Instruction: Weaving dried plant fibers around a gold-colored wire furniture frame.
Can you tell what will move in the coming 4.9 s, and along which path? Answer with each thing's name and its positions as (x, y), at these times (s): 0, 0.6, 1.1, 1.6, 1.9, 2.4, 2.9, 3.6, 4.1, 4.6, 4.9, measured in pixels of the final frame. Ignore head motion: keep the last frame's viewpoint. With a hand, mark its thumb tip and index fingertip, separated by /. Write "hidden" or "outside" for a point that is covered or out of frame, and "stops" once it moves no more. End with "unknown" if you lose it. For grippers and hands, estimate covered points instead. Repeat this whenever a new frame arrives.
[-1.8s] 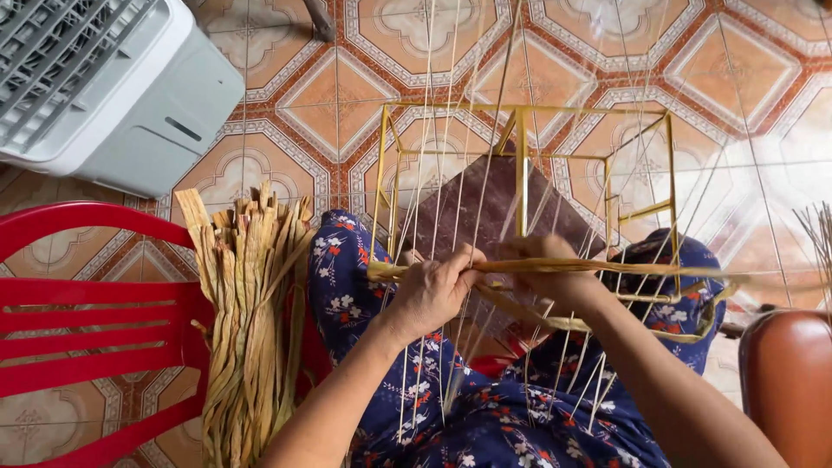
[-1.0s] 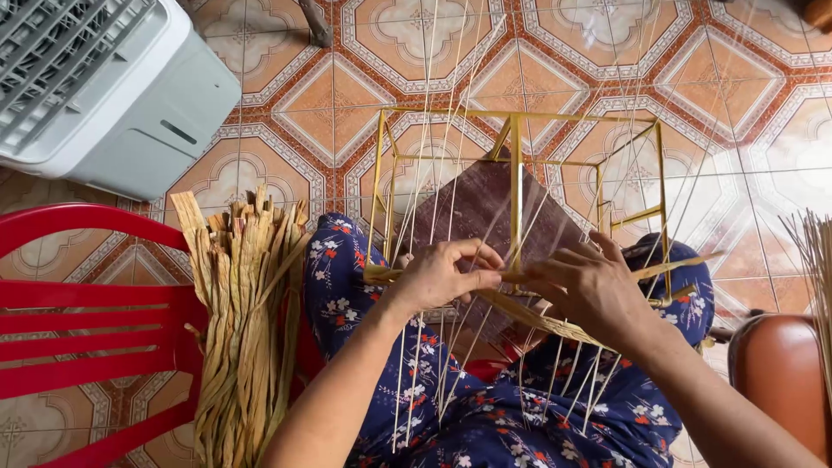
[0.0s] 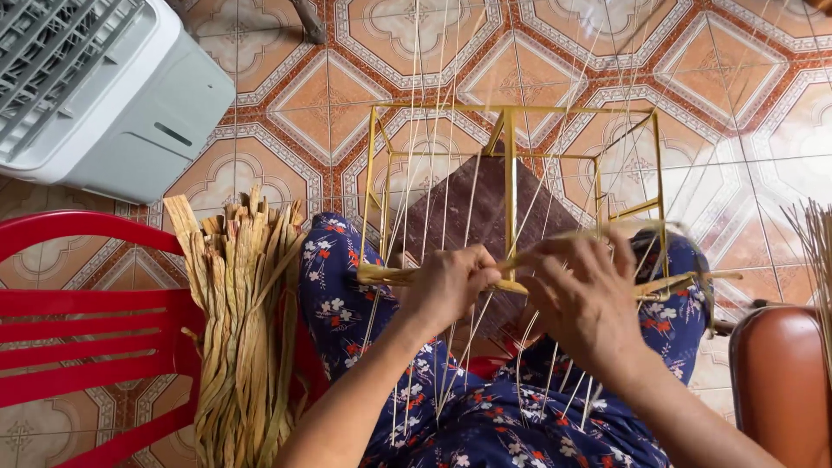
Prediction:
braided dried fiber strands: (546, 270) (548, 257) (557, 288) (549, 289) (542, 291) (532, 286) (535, 284) (523, 283) (531, 288) (560, 298) (561, 299)
left hand: (495, 274)/(489, 276) (481, 271)/(482, 269) (495, 276)/(502, 272) (487, 247)/(493, 268) (472, 244)/(469, 235) (488, 252)/(484, 248) (498, 269)/(491, 272) (498, 265)/(505, 261) (497, 285)/(490, 260) (504, 295)/(512, 264) (500, 286)/(522, 276)
right hand: (528, 281)/(522, 262) (517, 239)/(512, 233) (507, 225)/(499, 222) (564, 299)/(527, 278) (610, 311)/(594, 294) (540, 329)/(533, 309) (508, 265)/(503, 245) (529, 240)/(531, 214) (546, 257)/(538, 245) (616, 330)/(623, 308) (588, 353)/(594, 320)

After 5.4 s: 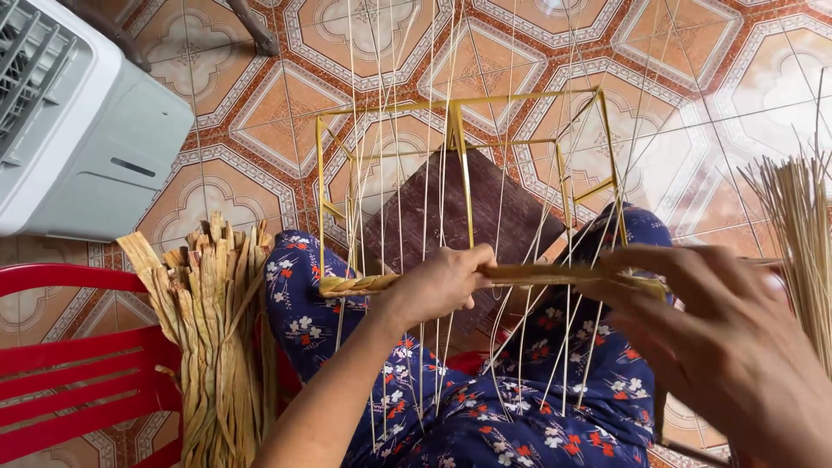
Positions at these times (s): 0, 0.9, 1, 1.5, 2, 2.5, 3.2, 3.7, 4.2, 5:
braided dried fiber strands: (520, 274) (511, 270) (520, 274) (515, 280) (514, 286) (513, 268) (519, 279) (508, 281) (498, 278) (502, 277)
left hand: (489, 277)/(491, 273) (497, 257)/(494, 264) (497, 264)/(501, 264) (496, 259)/(503, 258) (494, 257)/(492, 250) (506, 270)/(500, 266) (520, 267)/(529, 263) (515, 247)/(516, 259) (302, 249)/(305, 234) (116, 289)/(107, 287)
right hand: (597, 337)/(565, 305) (595, 221)/(576, 221) (571, 221)/(551, 211) (580, 291)/(587, 276) (555, 317)/(553, 287) (519, 270)/(531, 265) (552, 250)/(552, 233) (558, 295)/(554, 277) (566, 295)/(558, 275) (572, 283)/(564, 270)

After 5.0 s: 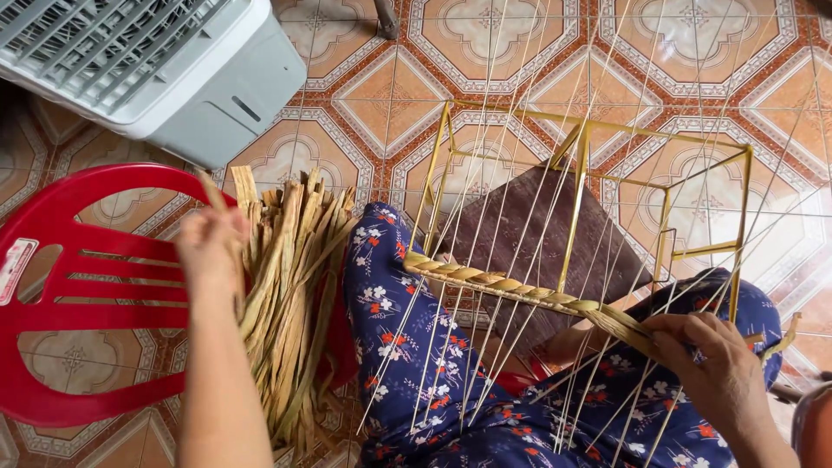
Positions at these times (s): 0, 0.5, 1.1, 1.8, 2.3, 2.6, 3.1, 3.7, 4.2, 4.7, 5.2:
gold wire basket frame: (576, 214) (584, 216) (592, 205) (579, 206) (578, 204) (580, 206) (572, 207) (574, 205) stops
braided dried fiber strands: (582, 309) (585, 313) (607, 305) (598, 303) (597, 303) (604, 304) (596, 301) (597, 304) (600, 302) (604, 301) (610, 301)
long dried fiber strip: (237, 260) (292, 223) (550, 324) (814, 427) (830, 395) outside outside (825, 410) outside (826, 422) outside
left hand: (227, 214)/(221, 209) (291, 191)/(296, 189) (593, 301)/(594, 291) (590, 307)/(588, 299) (599, 283)/(593, 278) (604, 281)/(595, 273) (613, 293)/(606, 292) (606, 288)/(606, 286) (625, 291)/(625, 292) (634, 287)/(618, 250) (635, 305)/(630, 289)
right hand: (660, 338)/(653, 322) (627, 314)/(625, 274) (796, 336)/(779, 306) (622, 302)/(621, 297) (616, 307)/(625, 300) (622, 338)/(633, 324) (745, 329)/(737, 306) (758, 290)/(743, 291) (684, 326)/(687, 300) (648, 351)/(670, 331) (712, 332)/(690, 310)

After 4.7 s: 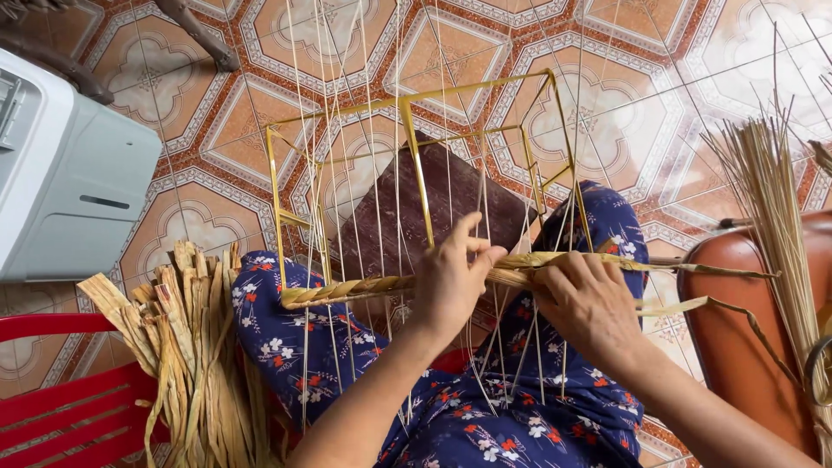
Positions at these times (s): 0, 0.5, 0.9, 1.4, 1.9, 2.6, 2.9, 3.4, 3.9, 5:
braided dried fiber strands: (481, 272) (480, 273) (474, 275) (476, 273) (474, 271) (473, 274) (468, 278) (468, 279) (468, 276) (453, 263)
long dried fiber strip: (682, 307) (680, 276) (656, 167) (647, 124) (685, 269) (720, 264) (687, 295) (712, 324) (683, 319) (657, 343)
left hand: (498, 249)/(476, 218) (504, 266)/(502, 249) (506, 263)/(500, 259) (506, 249)/(502, 252) (510, 239)/(511, 247) (525, 259)/(521, 258) (515, 252)/(510, 252) (511, 249)/(509, 249) (522, 242)/(524, 254) (527, 264)/(517, 266)
right hand: (535, 301)/(545, 275) (564, 268)/(540, 255) (526, 267)/(527, 255) (602, 215)/(589, 219) (541, 279)/(547, 257) (579, 268)/(569, 253) (532, 256)/(534, 245) (616, 222)/(597, 226) (577, 266)/(593, 265) (574, 253)/(568, 232)

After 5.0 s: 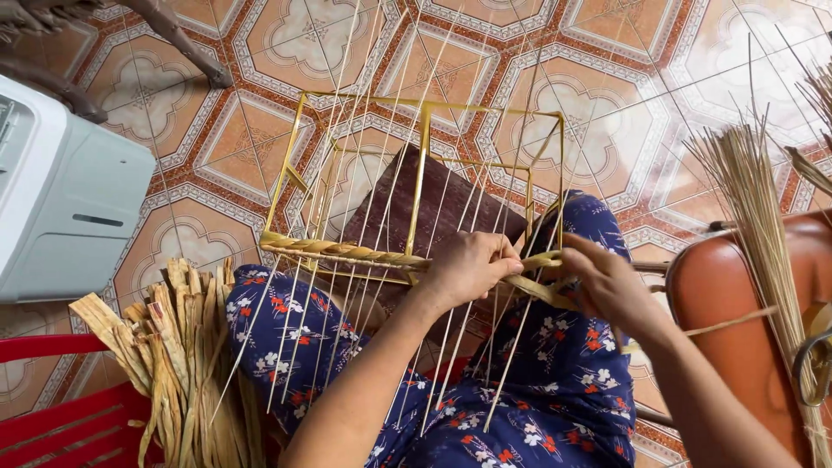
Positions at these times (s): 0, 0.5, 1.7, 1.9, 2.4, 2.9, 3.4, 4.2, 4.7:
gold wire basket frame: (419, 189) (415, 181) (413, 208) (410, 203) stops
braided dried fiber strands: (449, 266) (441, 254) (453, 288) (447, 286) stops
long dried fiber strip: (650, 342) (588, 344) (607, 237) (597, 220) (675, 244) (625, 311) (616, 276) (589, 183) (675, 151)
left hand: (521, 267)/(512, 269) (523, 239)/(515, 248) (532, 255)/(528, 259) (526, 259)/(525, 255) (518, 250)/(522, 249) (543, 264)/(541, 261) (536, 254)/(528, 234) (541, 251)/(540, 249) (537, 244)/(537, 248)
right hand: (567, 254)/(561, 235) (555, 232)/(541, 210) (582, 265)/(575, 258) (557, 252)/(553, 244) (624, 243)/(613, 244) (569, 271)/(569, 247) (581, 295)/(582, 282) (574, 237)/(569, 241) (627, 209)/(614, 215)

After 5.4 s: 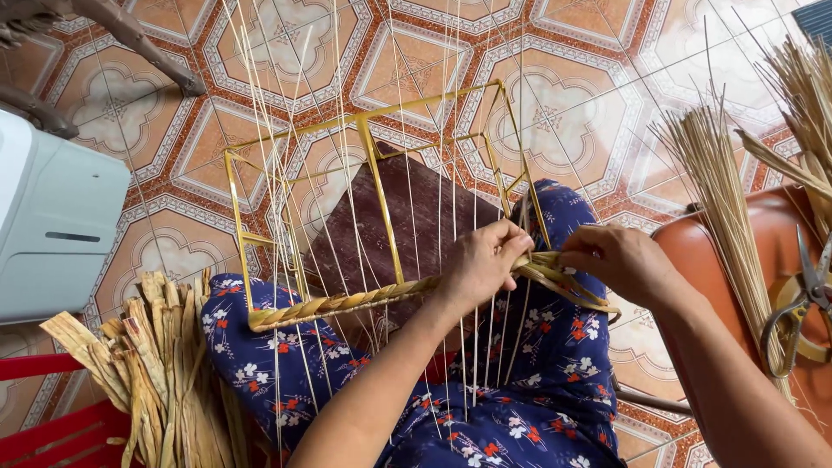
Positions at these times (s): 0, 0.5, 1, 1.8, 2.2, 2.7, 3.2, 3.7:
long dried fiber strip: (585, 289) (590, 286) (584, 263) (584, 263) (584, 263) (585, 268) (579, 266) (579, 222)
left hand: (526, 241)/(523, 245) (467, 357)/(458, 354) (343, 381)/(300, 354) (406, 376)/(413, 365) (415, 369)/(395, 369) (549, 248)/(539, 212) (549, 242)/(539, 236) (555, 251)/(545, 256)
right hand: (563, 261)/(562, 252) (564, 260)/(567, 266) (567, 347)/(551, 328) (440, 417)/(409, 378) (491, 348)/(474, 324) (570, 259)/(567, 242) (557, 296)/(571, 267) (590, 228)/(593, 217)

